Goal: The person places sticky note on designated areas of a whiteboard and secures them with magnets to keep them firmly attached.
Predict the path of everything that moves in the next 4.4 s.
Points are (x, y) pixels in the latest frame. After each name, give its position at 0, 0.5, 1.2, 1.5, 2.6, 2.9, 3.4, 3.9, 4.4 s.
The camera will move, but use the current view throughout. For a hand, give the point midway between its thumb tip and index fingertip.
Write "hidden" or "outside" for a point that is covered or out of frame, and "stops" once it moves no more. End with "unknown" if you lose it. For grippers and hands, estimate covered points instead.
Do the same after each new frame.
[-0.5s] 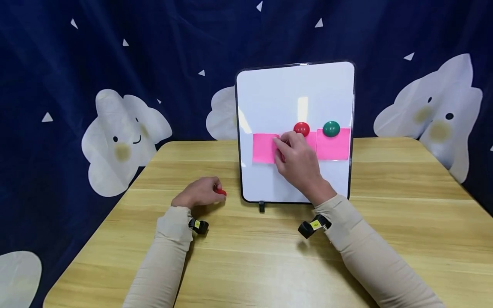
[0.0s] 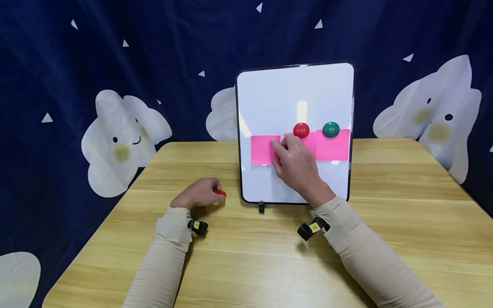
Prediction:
red round magnet: (220, 193) (220, 187) (221, 163) (231, 154) (260, 140) (262, 138) (266, 134) stops
left hand: (219, 197) (221, 190) (223, 163) (232, 153) (262, 139) (265, 136) (267, 132) (268, 130) (256, 133)

